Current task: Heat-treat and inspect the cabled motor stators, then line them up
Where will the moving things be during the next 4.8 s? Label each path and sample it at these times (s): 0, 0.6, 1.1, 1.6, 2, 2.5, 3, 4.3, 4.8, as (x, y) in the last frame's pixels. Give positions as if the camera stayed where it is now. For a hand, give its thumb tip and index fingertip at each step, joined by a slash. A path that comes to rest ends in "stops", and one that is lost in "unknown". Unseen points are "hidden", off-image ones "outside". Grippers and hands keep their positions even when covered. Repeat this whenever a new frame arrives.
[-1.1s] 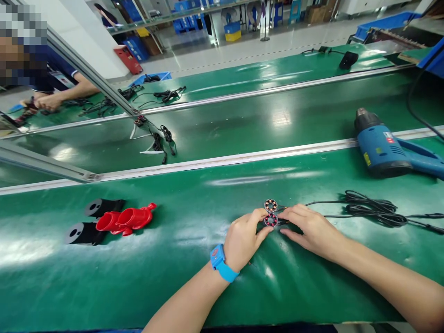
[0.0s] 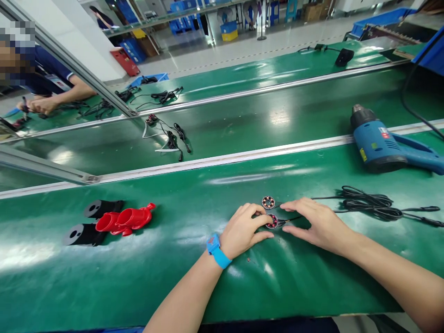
red motor stator with black cable: (271, 221) (275, 229) (271, 231) stops
copper motor stator with black cable: (268, 203) (268, 203) (268, 203) (268, 203) (268, 203) (266, 203) (270, 205) (265, 217) (265, 217)
red motor stator with black cable: (151, 120) (151, 120) (151, 120) (151, 120) (151, 120) (151, 120) (151, 120) (151, 120) (169, 87)
left hand: (275, 236)/(272, 223) (278, 234)/(276, 230) (278, 243)/(272, 220) (275, 242)/(274, 228) (277, 241)/(270, 224) (268, 208)/(266, 194) (273, 211)/(269, 198) (254, 192)/(253, 197) (253, 194)/(253, 197)
right hand: (285, 226)/(280, 209) (285, 227)/(288, 230) (294, 224)/(282, 214) (286, 237)/(280, 221) (290, 225)/(284, 211) (279, 210)/(272, 201) (279, 198)/(277, 205) (241, 136)/(246, 127) (246, 132)/(247, 126)

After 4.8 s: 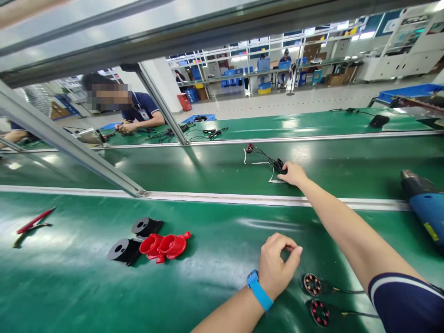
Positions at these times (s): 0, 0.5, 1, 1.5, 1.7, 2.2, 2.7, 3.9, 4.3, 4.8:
red motor stator with black cable: (250, 148) (262, 152) (325, 181) (340, 188) (334, 186) (339, 189) (302, 241) (305, 238) (300, 245) (303, 250)
copper motor stator with black cable: hidden hidden hidden hidden hidden hidden (313, 255) (316, 271) stops
left hand: (299, 251)/(299, 255) (307, 261)/(304, 264) (310, 265)/(309, 269) (309, 266)/(309, 271) (309, 265)/(308, 270) (303, 256)/(303, 260) (307, 262)/(308, 254) (303, 255)/(301, 242) (301, 253)/(299, 247) (306, 260)/(301, 244)
right hand: (282, 175)/(284, 170) (295, 160)/(297, 157) (408, 226)/(410, 222) (363, 213)/(364, 203) (330, 198)/(323, 179) (329, 198)/(323, 188) (328, 250)/(317, 238) (328, 242)/(318, 236) (311, 255)/(303, 242) (313, 243)/(309, 244)

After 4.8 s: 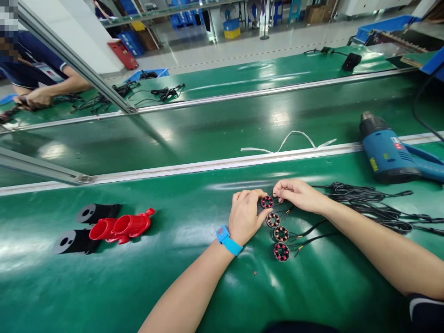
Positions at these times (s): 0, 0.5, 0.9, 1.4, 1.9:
left hand: (270, 209)/(265, 197) (282, 235)/(282, 231) (272, 241)/(273, 236) (275, 249)/(273, 235) (283, 229)/(280, 232)
right hand: (275, 194)/(273, 196) (343, 193)/(341, 185) (356, 201)/(355, 194) (357, 202)/(354, 193) (360, 208)/(359, 194)

